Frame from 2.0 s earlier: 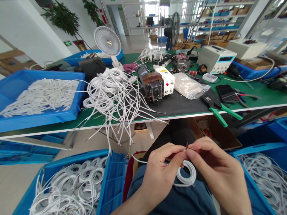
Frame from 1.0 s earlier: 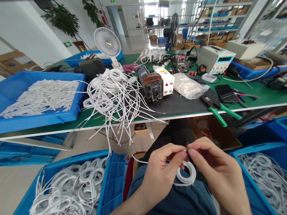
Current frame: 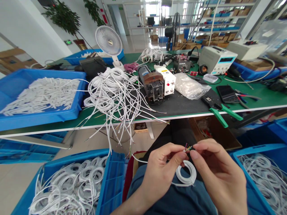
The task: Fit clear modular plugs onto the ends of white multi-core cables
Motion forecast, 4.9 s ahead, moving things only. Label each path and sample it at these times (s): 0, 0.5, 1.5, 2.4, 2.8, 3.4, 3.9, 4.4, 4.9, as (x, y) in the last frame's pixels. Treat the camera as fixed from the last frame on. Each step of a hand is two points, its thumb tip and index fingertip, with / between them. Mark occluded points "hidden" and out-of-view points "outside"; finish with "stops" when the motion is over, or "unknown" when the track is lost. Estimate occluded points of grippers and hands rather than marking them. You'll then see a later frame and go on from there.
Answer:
left hand: (187, 152)/(190, 154) (186, 153)/(190, 152) (185, 150)/(186, 150) (187, 155)/(189, 157) (188, 156)/(190, 159) (190, 160)/(191, 164) (188, 159)/(190, 163) (188, 162)/(192, 169) (187, 159)/(189, 163)
right hand: (193, 152)/(195, 150) (192, 153)/(192, 149) (190, 157)/(189, 158) (190, 150)/(191, 156) (192, 153)/(192, 149) (189, 155)/(190, 158) (189, 155)/(190, 158) (186, 153)/(192, 161) (187, 152)/(189, 159)

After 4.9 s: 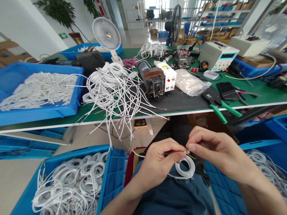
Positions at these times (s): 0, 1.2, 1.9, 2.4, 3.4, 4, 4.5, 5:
left hand: (187, 153)/(190, 157) (185, 150)/(186, 152) (185, 149)/(188, 151) (185, 150)/(188, 151) (185, 150)/(187, 150) (184, 150)/(187, 151) (180, 150)/(184, 152) (180, 151)/(184, 152)
right hand: (187, 146)/(190, 153) (190, 147)/(187, 143) (192, 151)/(190, 151) (196, 155)/(194, 155) (196, 156)/(192, 154) (194, 151)/(190, 150) (188, 155)/(185, 155) (188, 155)/(187, 154)

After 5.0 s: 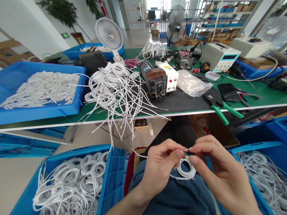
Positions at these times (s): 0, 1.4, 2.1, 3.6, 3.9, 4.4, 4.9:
left hand: (183, 151)/(187, 152) (185, 153)/(189, 151) (177, 147)/(181, 148) (182, 152)/(186, 149) (181, 152)/(186, 151) (178, 150)/(183, 154) (177, 149)/(181, 153)
right hand: (191, 155)/(190, 154) (191, 156)/(189, 155) (191, 152)/(188, 150) (190, 155)/(189, 158) (187, 149)/(185, 151) (184, 148)/(183, 151) (184, 149)/(184, 154)

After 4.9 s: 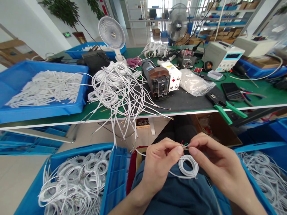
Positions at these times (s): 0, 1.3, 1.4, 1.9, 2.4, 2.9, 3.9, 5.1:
coiled white multi-core cable: (188, 158) (191, 159) (191, 159) (187, 160) (183, 163) stops
left hand: (182, 148)/(186, 152) (187, 153)/(190, 159) (187, 152)/(190, 159) (185, 149)/(189, 155) (184, 148)/(188, 155) (181, 147)/(185, 153) (181, 147)/(186, 151) (182, 150)/(187, 152)
right hand: (189, 148)/(189, 152) (190, 151)/(192, 155) (190, 150)/(192, 156) (191, 156)/(191, 159) (186, 156)/(188, 162) (186, 155)/(185, 161) (189, 154)/(187, 153) (187, 153)/(187, 158)

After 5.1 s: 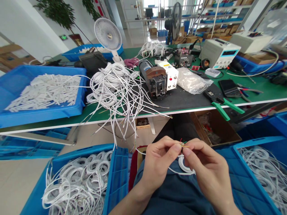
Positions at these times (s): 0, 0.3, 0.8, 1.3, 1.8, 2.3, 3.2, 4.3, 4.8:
coiled white multi-core cable: (182, 159) (181, 158) (181, 158) (181, 159) (182, 159) (186, 156) (189, 157) stops
left hand: (179, 146)/(184, 149) (180, 147)/(184, 146) (179, 147)/(184, 145) (179, 146)/(183, 148) (181, 144)/(184, 151) (184, 150)/(186, 155) (186, 151)/(188, 156) (185, 149)/(188, 151) (187, 148)/(188, 153)
right hand: (184, 149)/(184, 154) (183, 147)/(184, 151) (184, 147)/(184, 152) (182, 149)/(184, 156) (186, 151)/(187, 157) (189, 150)/(190, 156) (188, 150)/(190, 153) (189, 148)/(189, 152) (192, 145)/(190, 150)

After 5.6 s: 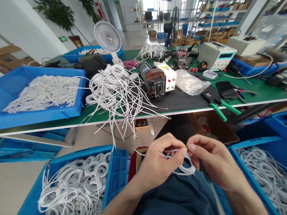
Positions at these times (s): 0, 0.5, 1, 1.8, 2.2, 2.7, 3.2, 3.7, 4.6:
coiled white multi-core cable: (187, 157) (186, 169) (194, 161) (194, 161) (188, 156) (187, 156) (187, 156) (191, 149) (195, 122)
left hand: (185, 150)/(187, 155) (184, 145)/(187, 149) (185, 145)/(188, 151) (187, 146)/(189, 149) (187, 142)/(189, 147) (186, 143)/(187, 147) (183, 142)/(184, 146) (199, 124)/(201, 128) (208, 104)/(207, 108)
right hand: (188, 145)/(187, 151) (189, 146)/(189, 146) (191, 146)/(189, 144) (191, 143)/(192, 148) (191, 142)/(190, 147) (187, 143)/(187, 147) (187, 141)/(186, 146) (203, 125)/(203, 127) (210, 110)/(223, 100)

